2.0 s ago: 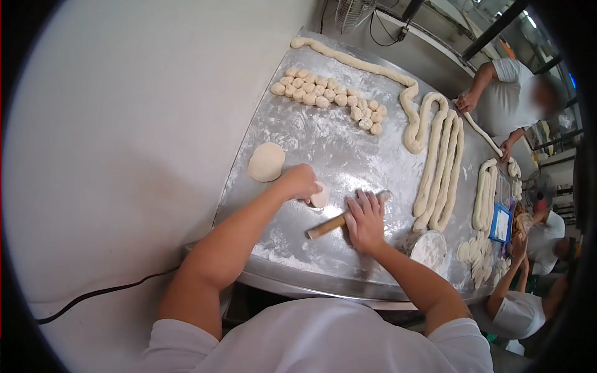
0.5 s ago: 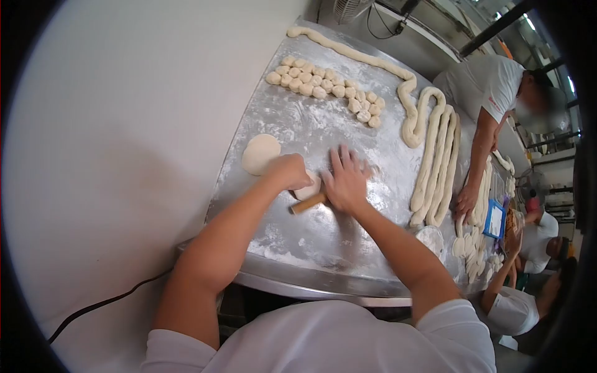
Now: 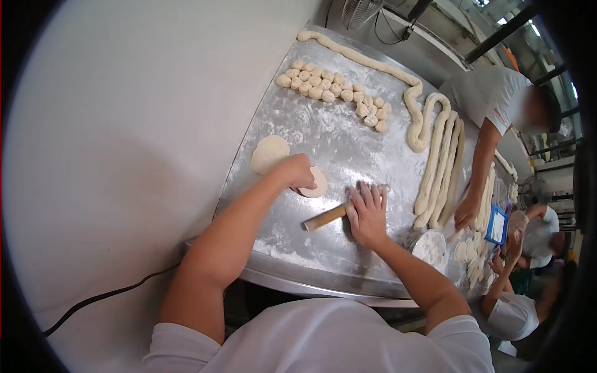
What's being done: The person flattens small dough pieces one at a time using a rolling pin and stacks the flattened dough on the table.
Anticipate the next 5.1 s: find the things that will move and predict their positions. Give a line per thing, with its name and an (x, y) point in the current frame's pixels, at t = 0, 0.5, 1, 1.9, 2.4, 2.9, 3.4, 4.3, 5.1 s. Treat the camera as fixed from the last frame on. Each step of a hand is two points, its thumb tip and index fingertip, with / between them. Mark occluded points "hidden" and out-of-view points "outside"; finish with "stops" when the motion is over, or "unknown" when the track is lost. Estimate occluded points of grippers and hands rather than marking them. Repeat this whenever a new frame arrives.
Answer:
wooden rolling pin: (347, 208) (340, 199) (332, 169) (338, 202) (338, 204) (342, 204) (343, 204) (341, 205) (341, 199)
small dough piece: (312, 182) (313, 175) (306, 179) (305, 182) (280, 172) (263, 162) stops
small dough piece: (370, 120) (370, 120) (370, 120) (370, 120) (370, 120) (370, 120) (344, 116) (331, 169) (317, 181)
left hand: (312, 184)/(302, 182) (318, 168)/(310, 167) (315, 169)/(303, 166) (309, 181)/(297, 181) (287, 171)/(278, 164) (358, 134)/(360, 127) (342, 122)/(346, 114) (341, 155)/(332, 151) (320, 168)/(313, 172)
right hand: (349, 210)/(352, 189) (339, 195)/(347, 175) (316, 132)/(331, 116) (342, 202)/(348, 181) (339, 209)/(344, 187) (342, 212)/(347, 189) (342, 211)/(347, 188) (341, 213)/(347, 190) (344, 197)/(347, 176)

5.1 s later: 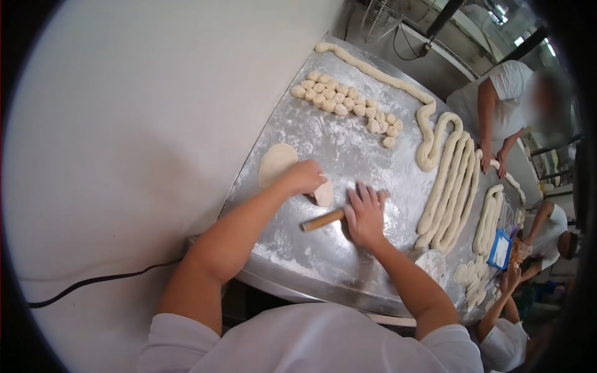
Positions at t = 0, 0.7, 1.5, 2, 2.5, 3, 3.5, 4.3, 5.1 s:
wooden rolling pin: (344, 213) (347, 213) (345, 209) (348, 212) (337, 187) (347, 219) (337, 214) (346, 220) (345, 220)
small dough piece: (323, 192) (320, 183) (316, 184) (334, 186) (320, 189) (314, 200) (309, 197) (260, 181) (260, 181)
small dough piece: (389, 142) (389, 142) (389, 142) (389, 142) (389, 142) (389, 142) (389, 142) (389, 142) (327, 163)
left hand: (327, 180)/(320, 184) (320, 182)/(313, 185) (310, 188)/(302, 180) (337, 185)/(331, 185) (312, 187)/(299, 188) (297, 199)/(294, 204) (300, 197)/(287, 192) (379, 156)/(383, 148) (331, 163)/(328, 154)
right hand: (348, 211)/(353, 190) (350, 214)/(355, 194) (348, 203)/(355, 183) (353, 208)/(361, 191) (330, 150)/(347, 135) (344, 219)/(355, 196) (334, 211)/(345, 190) (342, 227)/(349, 205) (342, 228)/(348, 206)

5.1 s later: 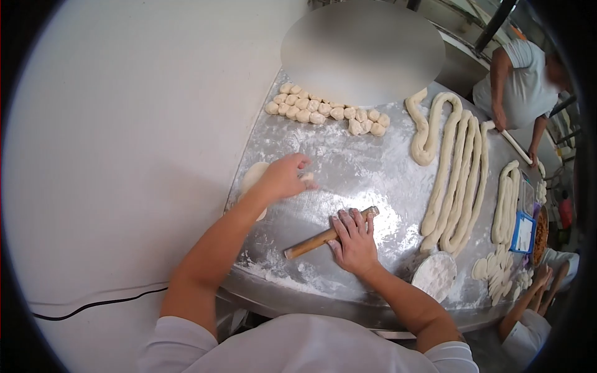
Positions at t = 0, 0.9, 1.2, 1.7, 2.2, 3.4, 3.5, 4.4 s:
wooden rolling pin: (333, 233) (333, 233) (332, 233) (323, 217) (328, 229) (331, 227) (331, 226) (312, 188)
small dough piece: (307, 177) (321, 162) (317, 169) (295, 216) (295, 208) (299, 209) (298, 210) (291, 203)
left hand: (310, 178)/(306, 168) (334, 146)/(318, 156) (331, 141)/(316, 154) (297, 213)/(295, 208) (292, 197)/(290, 198) (300, 202)/(294, 202) (295, 208)/(288, 204) (292, 191)/(284, 190)
right hand: (331, 242)/(335, 219) (331, 241)/(335, 218) (331, 242)/(335, 220) (312, 205)/(322, 178) (327, 235)/(329, 214) (333, 228)/(334, 207) (332, 226)/(334, 204) (291, 156)/(305, 128)

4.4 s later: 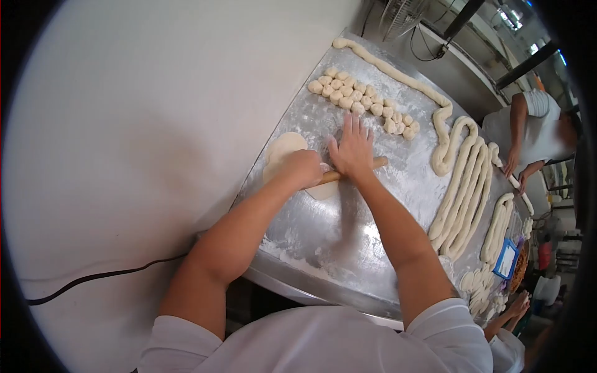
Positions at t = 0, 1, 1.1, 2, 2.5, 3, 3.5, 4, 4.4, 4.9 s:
wooden rolling pin: (342, 173) (357, 219) (350, 209) (343, 197) (354, 215) stops
small dough piece: (321, 184) (327, 191) (327, 193) (320, 184) (274, 185) stops
left hand: (324, 172)/(314, 169) (326, 192)/(312, 191) (326, 191)/(310, 189) (320, 178)/(314, 171) (275, 178)/(265, 166) (277, 167)/(273, 159) (290, 148)/(285, 139) (290, 152)/(287, 143) (309, 132)/(306, 121) (315, 100)/(311, 88)
right hand: (332, 138)/(349, 115) (361, 220)/(369, 200) (352, 194)/(363, 173) (343, 179)/(355, 158) (361, 224)/(368, 202) (342, 284)/(328, 278) (272, 254)/(257, 245) (324, 176)/(318, 170) (373, 163)/(372, 159) (376, 189)/(377, 183)

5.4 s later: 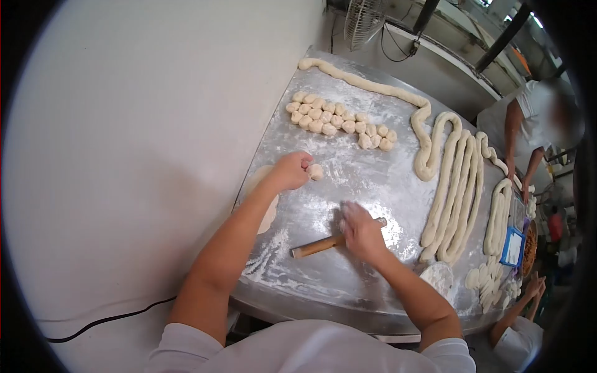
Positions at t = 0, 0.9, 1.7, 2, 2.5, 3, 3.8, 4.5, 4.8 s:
wooden rolling pin: (340, 239) (341, 236) (334, 219) (339, 240) (333, 221) (332, 211) (343, 239) (333, 223) (331, 208)
small dough piece: (315, 172) hidden (312, 218) (316, 221) (306, 225) (308, 224) (314, 219) (307, 213) (307, 215)
left hand: (312, 177)/(311, 162) (358, 159)/(346, 163) (315, 219)/(311, 215) (319, 213)/(313, 212) (312, 214)/(302, 217) (314, 212)/(301, 211) (318, 214)/(312, 210) (310, 207)/(304, 206) (310, 201)/(302, 199)
right hand: (343, 226)/(343, 209) (343, 231)/(346, 217) (324, 182)/(337, 158) (336, 225)/(345, 203) (324, 190)/(338, 170) (320, 177)/(336, 156) (345, 240)/(351, 219) (329, 211)/(342, 186) (321, 182)/(336, 157)

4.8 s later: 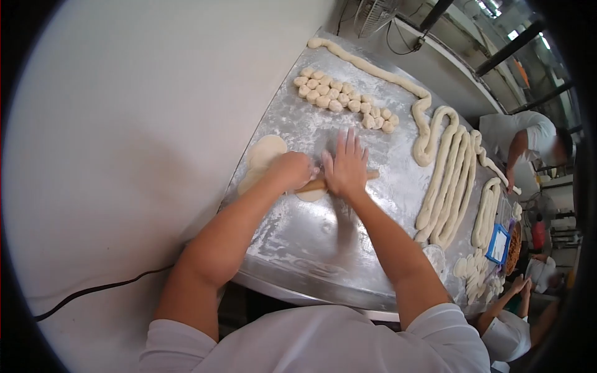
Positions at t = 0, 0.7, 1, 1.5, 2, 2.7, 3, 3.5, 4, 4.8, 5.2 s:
wooden rolling pin: (333, 183) (344, 218) (339, 180) (337, 199) (343, 219) (328, 232) (322, 238) (371, 211) (381, 208) (324, 197) (347, 227)
small dough piece: (310, 187) (318, 194) (316, 189) (312, 191) (310, 190) (448, 238) hidden hidden hidden hidden hidden
left hand: (314, 173)/(305, 171) (320, 196)/(315, 190) (317, 179)/(311, 175) (310, 183)/(304, 180) (308, 182)/(300, 177) (453, 245)/(455, 228) (498, 197)/(497, 179) (316, 190)/(309, 172) (325, 215)/(312, 210) (330, 171)/(335, 165) (329, 149)/(329, 170)
right hand: (326, 155)/(343, 132) (344, 216)/(353, 194) (321, 147)/(337, 125) (330, 183)/(344, 158) (339, 227)/(350, 204) (321, 263)/(316, 247) (335, 251)/(341, 236) (370, 221)/(377, 221) (375, 216)/(378, 214) (332, 226)/(340, 220) (349, 251)/(350, 244)

